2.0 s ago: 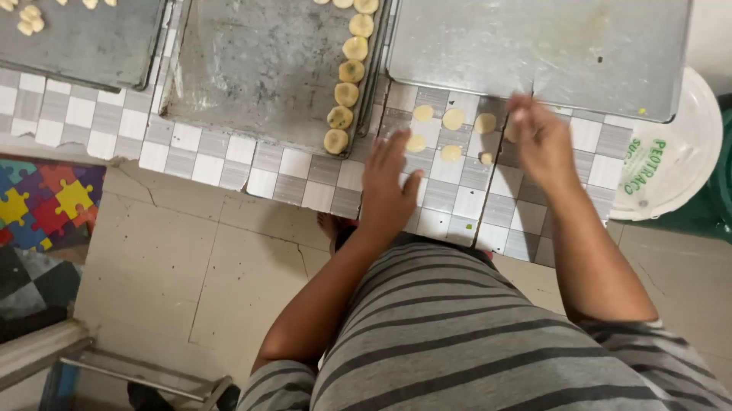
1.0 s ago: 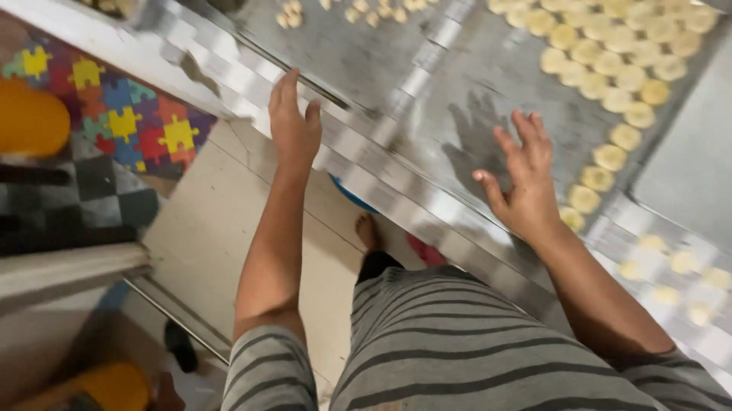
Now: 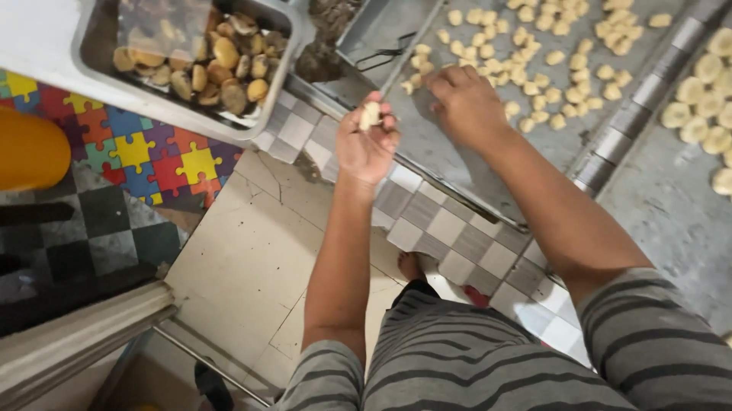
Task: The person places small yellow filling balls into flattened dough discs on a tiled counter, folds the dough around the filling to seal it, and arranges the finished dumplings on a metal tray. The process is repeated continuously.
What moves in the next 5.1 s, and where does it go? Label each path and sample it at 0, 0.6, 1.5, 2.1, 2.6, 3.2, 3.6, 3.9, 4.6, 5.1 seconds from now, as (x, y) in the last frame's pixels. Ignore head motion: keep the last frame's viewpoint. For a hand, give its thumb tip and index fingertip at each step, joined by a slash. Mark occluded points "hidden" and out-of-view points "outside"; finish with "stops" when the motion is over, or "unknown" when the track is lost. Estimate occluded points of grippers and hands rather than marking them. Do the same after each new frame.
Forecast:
handful of pale dough pieces: (369, 115) (381, 105) (397, 92) (666, 250) outside outside outside outside outside outside
pale dough piece: hidden (447, 68) outside outside outside stops
left hand: (362, 112)/(376, 97) (394, 121)/(398, 123) (409, 103)/(405, 85) (667, 244)/(667, 235) outside outside outside outside outside outside
right hand: (437, 107)/(427, 80) (444, 71)/(440, 52) outside outside outside outside outside outside outside outside

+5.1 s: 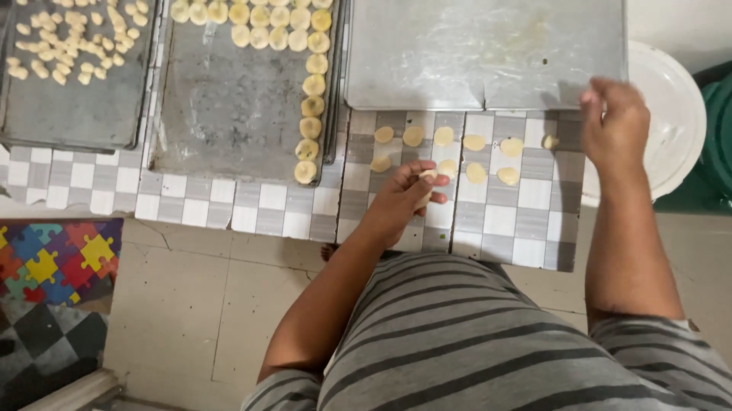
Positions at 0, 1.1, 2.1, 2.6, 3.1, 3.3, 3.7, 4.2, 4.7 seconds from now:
handful of pale dough pieces: (427, 183) (446, 182) hidden hidden hidden hidden hidden hidden hidden
pale dough piece: hidden hidden (414, 174) (374, 189) stops
pale dough piece: hidden hidden hidden hidden (362, 192) (414, 176) (412, 192) stops
left hand: (430, 177)/(434, 168) (449, 194)/(459, 160) (365, 181)/(369, 180) (305, 190)/(313, 191) (348, 190)/(352, 190) (345, 179)/(348, 181) (335, 182)/(335, 183) (279, 207)/(292, 198) (107, 276)/(113, 264)
right hand: (591, 92)/(593, 82) (575, 132)/(575, 124) (412, 184)/(410, 171) (343, 155)/(341, 121) (351, 207)/(343, 185) (408, 183)/(397, 169) (410, 178)/(408, 161) (297, 208)/(293, 190) (134, 241)/(120, 223)

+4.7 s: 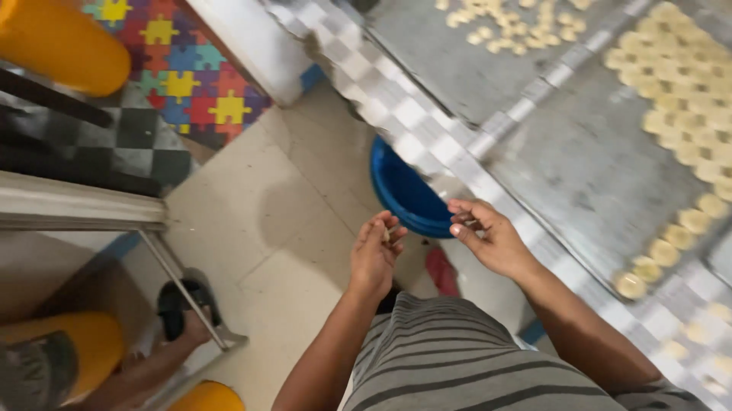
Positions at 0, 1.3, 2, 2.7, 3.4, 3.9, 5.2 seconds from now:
pale dough piece: hidden hidden hidden (500, 264) (606, 321) (617, 323) (721, 397)
left hand: (379, 223)/(388, 215) (304, 38)/(310, 35) (355, 114)/(368, 110) (509, 273)/(521, 263) (632, 338)/(645, 326) (642, 337)/(659, 326) outside
right hand: (451, 228)/(449, 203) outside (334, 104)/(335, 97) (687, 406)/(710, 408) outside outside outside

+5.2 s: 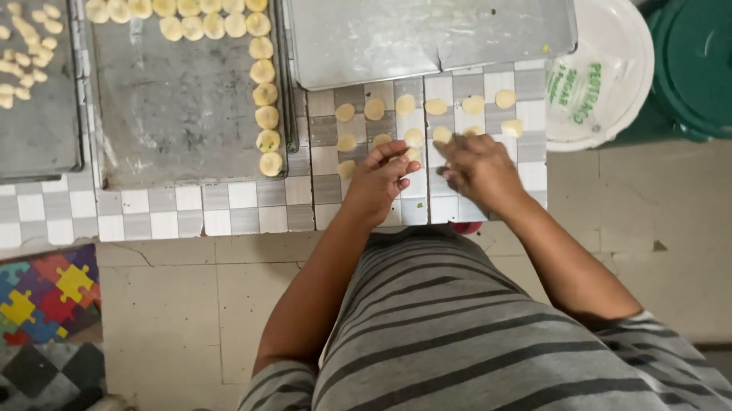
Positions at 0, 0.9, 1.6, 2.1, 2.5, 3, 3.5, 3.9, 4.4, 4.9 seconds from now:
pale dough piece: (411, 154) (452, 168) stops
pale dough piece: hidden (465, 139) (516, 151) (502, 155) (491, 158) (479, 161) stops
pale dough piece: hidden (425, 152) (424, 134) (423, 120) (427, 143) (519, 147) (520, 156) (521, 163) stops
left hand: (405, 161)/(403, 146) (425, 155)/(425, 148) (479, 158)/(488, 142) (426, 123)/(425, 116) (426, 150)/(426, 138) (472, 161)/(477, 135) (431, 163)/(418, 136) (334, 191)/(316, 173) (146, 222)/(128, 207) (128, 252)/(117, 238)
right hand: (439, 175)/(435, 154) (465, 145)/(457, 133) (508, 157)/(515, 147) (483, 162)/(476, 143) (443, 141)/(456, 89) (518, 153)/(516, 140) (482, 136)/(481, 98) (498, 90)/(506, 56) (295, 148)/(292, 122) (457, 37)/(485, 3)

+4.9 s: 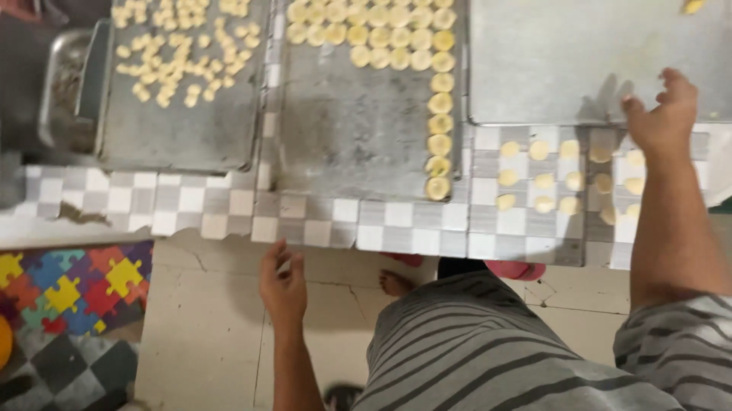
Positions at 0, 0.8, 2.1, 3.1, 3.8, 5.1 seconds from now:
handful of yellow filling balls: (694, 5) outside outside outside (726, 120) (547, 252)
left hand: (297, 257)/(285, 242) (681, 118)/(679, 96) (687, 126)/(689, 114) (687, 122)/(690, 107) (630, 111)/(670, 111) (509, 239)/(518, 224)
right hand: (627, 96)/(667, 70) (696, 16)/(678, 2) outside (680, 2)/outside (695, 130)/(706, 104) (697, 233)/(695, 218)

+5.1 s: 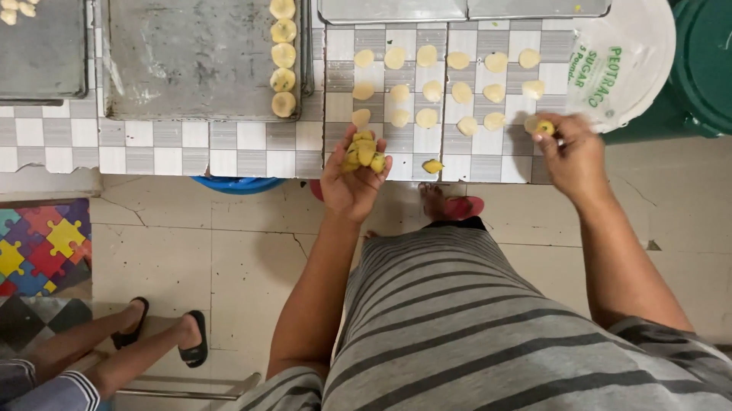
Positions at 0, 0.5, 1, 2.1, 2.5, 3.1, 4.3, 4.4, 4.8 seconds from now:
handful of yellow filling balls: (364, 153) (384, 144) (397, 149) (430, 127) (433, 127) (434, 132) (445, 146) (447, 144) (452, 143)
yellow filling ball: (432, 167) (432, 167) (516, 99) (538, 87) (538, 87) hidden hidden hidden hidden
yellow filling ball: hidden hidden hidden (527, 59) (540, 53) stops
left hand: (340, 146)/(353, 129) (368, 146)/(369, 119) (383, 149)/(380, 127) (420, 128)/(413, 108) (422, 132)/(415, 112) (420, 129)/(419, 112) (454, 135)/(442, 127) (456, 126)/(447, 121) (458, 130)/(452, 116)
right hand: (538, 133)/(540, 117) (497, 149)/(502, 131) (511, 111)/(515, 93) (529, 67)/(529, 52) (444, 148)/(449, 117) (497, 98)/(501, 81) (488, 65)/(481, 52) (476, 118)/(471, 103) (495, 124)/(499, 101)

